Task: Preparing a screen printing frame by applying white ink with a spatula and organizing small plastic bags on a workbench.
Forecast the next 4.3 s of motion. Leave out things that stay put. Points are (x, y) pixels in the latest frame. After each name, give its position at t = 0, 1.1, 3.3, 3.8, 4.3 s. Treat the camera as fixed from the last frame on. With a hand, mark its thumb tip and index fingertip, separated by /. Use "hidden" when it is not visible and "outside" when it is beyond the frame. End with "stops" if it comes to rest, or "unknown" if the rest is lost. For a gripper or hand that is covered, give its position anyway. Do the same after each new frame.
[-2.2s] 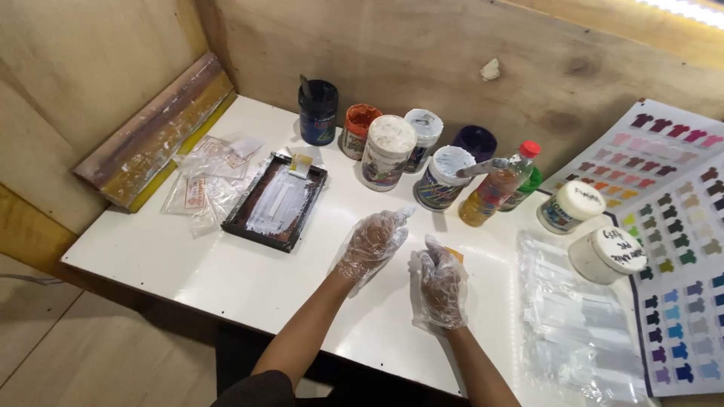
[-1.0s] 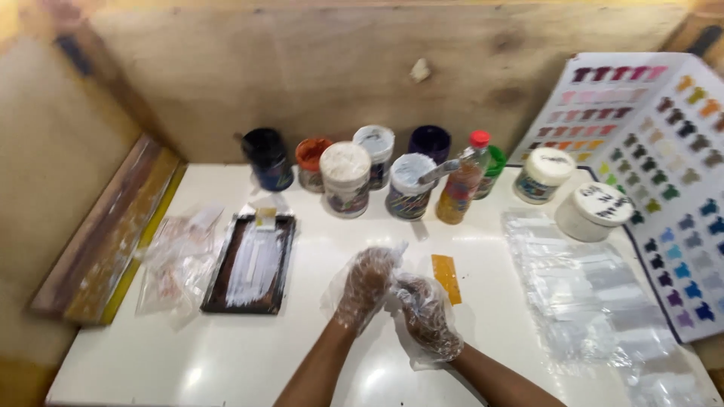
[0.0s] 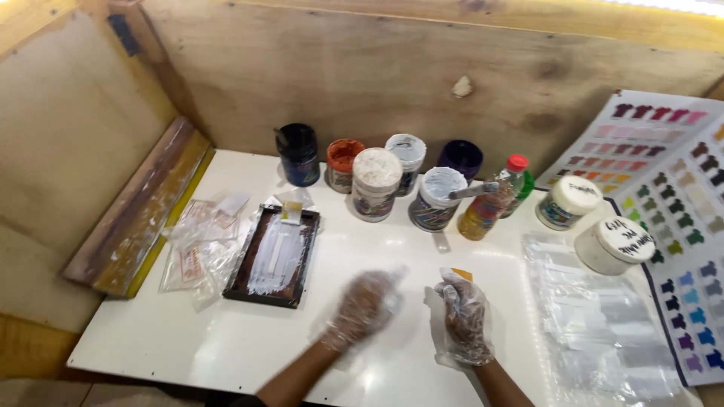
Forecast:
small black screen printing frame: (273, 256) (379, 296) hidden hidden (461, 279)
small yellow squeegee: (291, 213) (383, 239) hidden hidden (475, 243)
left hand: (397, 292)/(403, 266) (354, 256)/(350, 238) (379, 269)/(377, 253) (288, 256)/(271, 252) (316, 247)/(311, 251)
right hand: (447, 287)/(444, 272) (415, 288)/(416, 272) unknown

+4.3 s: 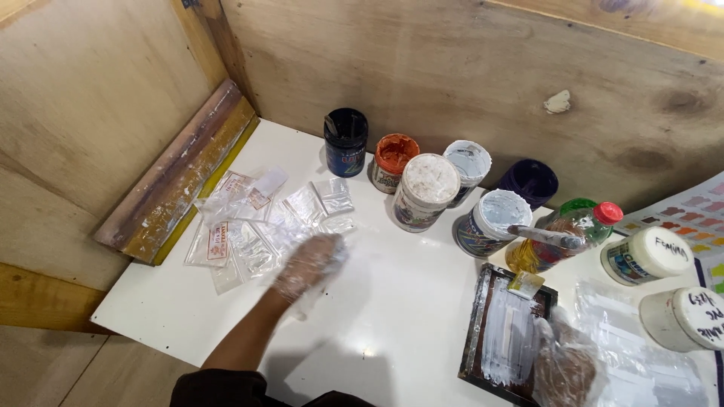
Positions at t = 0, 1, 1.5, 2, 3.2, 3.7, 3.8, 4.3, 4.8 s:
long clear plastic bag: (311, 271) (349, 273) (391, 301) (407, 305) (384, 305) (388, 297) (389, 298) (387, 289) (399, 283)
left hand: (348, 255)/(342, 255) (357, 250)/(366, 252) (370, 330)/(376, 285) (380, 299)/(380, 281) (343, 289)/(349, 250) (339, 282)/(345, 264) (336, 279)/(345, 261) (341, 285)/(346, 261) (342, 287)/(346, 262)
right hand: (531, 394)/(522, 364) (429, 294)/(445, 278) (430, 302)/(455, 274) (474, 310)/(489, 278) (458, 332)/(463, 307) (435, 330)/(442, 317) (448, 329)/(451, 312) (433, 330)/(439, 333) (467, 312)/(462, 309)

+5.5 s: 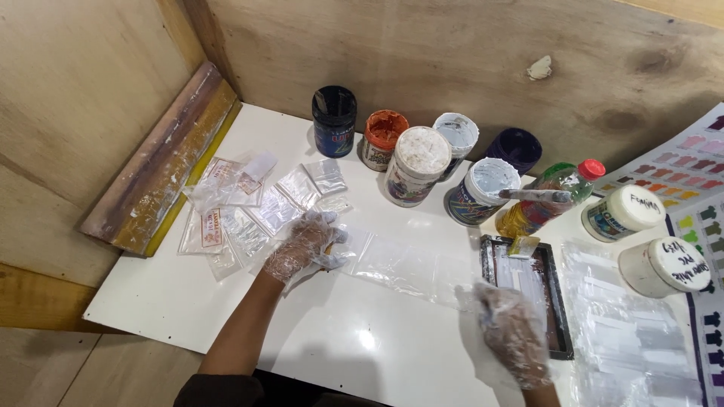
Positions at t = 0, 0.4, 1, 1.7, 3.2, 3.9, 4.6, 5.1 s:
small black screen printing frame: (525, 295) (525, 295) (525, 295) (525, 295) (525, 295) (522, 304) (478, 297) (477, 304)
small yellow squeegee: (523, 246) (523, 246) (523, 246) (523, 246) (523, 246) (521, 251) (477, 241) (472, 241)
long clear plastic bag: (405, 267) (393, 267) (401, 269) (398, 268) (399, 271) (403, 273) (400, 271) (361, 256)
left hand: (343, 265)/(344, 239) (323, 249)/(325, 236) (336, 262)/(331, 233) (334, 263)/(331, 233) (338, 251)/(332, 213) (330, 243)/(324, 209) (391, 272)/(393, 235) (435, 314)/(442, 258)
right hand: (473, 294)/(472, 290) (467, 310)/(457, 288) (496, 306)/(489, 288) (487, 312)/(476, 288) (556, 282)/(546, 262) (551, 303)/(553, 303) (488, 296)/(509, 295) (490, 289)/(501, 280)

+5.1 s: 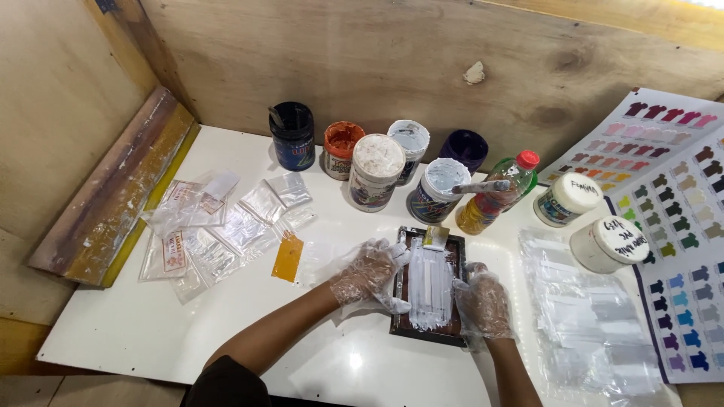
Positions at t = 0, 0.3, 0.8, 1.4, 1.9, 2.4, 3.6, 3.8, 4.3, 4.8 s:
long metal ink spatula: (477, 188) (477, 188) (477, 188) (477, 188) (477, 188) (471, 180) (503, 235) (497, 238) (505, 239) (545, 195)
left hand: (403, 309)/(407, 254) (404, 311)/(411, 251) (401, 309)/(410, 251) (393, 313)/(404, 251) (394, 313)/(406, 254) (395, 311)/(403, 252) (391, 313)/(396, 252) (388, 312)/(395, 259) (394, 313)/(405, 254) (394, 314)/(394, 261)
right hand: (456, 280)/(466, 270) (454, 279)/(465, 270) (458, 276)/(463, 264) (453, 279)/(465, 265) (472, 248)/(493, 232) (470, 174)/(480, 168) (559, 205)/(563, 202) (546, 207)/(539, 220) (557, 210)/(559, 213) (631, 205)/(634, 209)

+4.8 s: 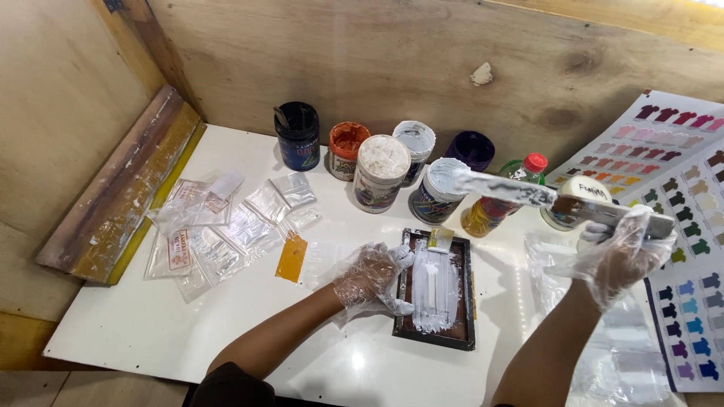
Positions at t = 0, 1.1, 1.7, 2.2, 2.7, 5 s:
small black screen printing frame: (436, 288) (436, 290) (437, 290) (437, 290) (439, 288) (470, 280)
small yellow squeegee: (440, 240) (440, 240) (439, 258) (437, 301) (447, 296) (479, 226)
long metal ink spatula: (557, 200) (502, 174) stops
long clear plastic bag: (329, 262) (329, 262) (329, 262) (329, 262) (329, 262) (372, 275)
left hand: (400, 317)/(401, 263) (406, 316)/(414, 263) (411, 316)/(415, 257) (411, 318)/(414, 256) (414, 318)/(413, 256) (312, 242)/(314, 245)
right hand: (647, 213)/(650, 216) (456, 226)/(460, 209) (442, 262)/(449, 260) (435, 300)/(428, 310) (447, 292)/(434, 295) (497, 269)/(502, 263)

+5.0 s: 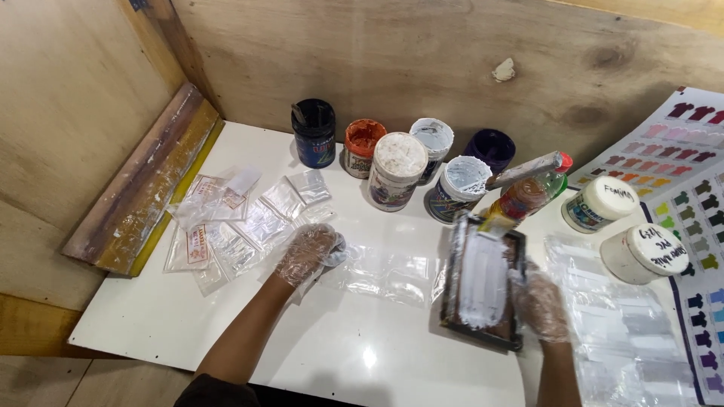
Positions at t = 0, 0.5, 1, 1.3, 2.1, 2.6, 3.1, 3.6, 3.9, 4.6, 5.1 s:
small black screen printing frame: (484, 282) (512, 285) (412, 286) stops
small yellow squeegee: (494, 226) (525, 230) (421, 232) (418, 236) (419, 234) (420, 263) (411, 318) (413, 272) (409, 312) (413, 267) (410, 324)
long clear plastic bag: (385, 275) (388, 274) (357, 278) hidden hidden hidden hidden hidden hidden hidden hidden
left hand: (324, 240)/(327, 244) (318, 228)/(324, 235) (363, 251)/(362, 236) (384, 275)/(376, 237) (376, 287)/(379, 256) (376, 306)/(383, 254) (376, 304)/(381, 255) (378, 308)/(383, 259) (385, 310)/(389, 253) (377, 308)/(385, 258) (335, 276)/(367, 256)
right hand: (513, 271)/(518, 265) (543, 281)/(554, 270) (434, 275)/(450, 257) (434, 285)/(451, 276) (420, 243)/(432, 214) (433, 272)/(436, 274) (430, 320)/(410, 310) (429, 287)/(425, 286) (418, 309)/(408, 304) (430, 277)/(430, 281) (429, 321)/(408, 314)

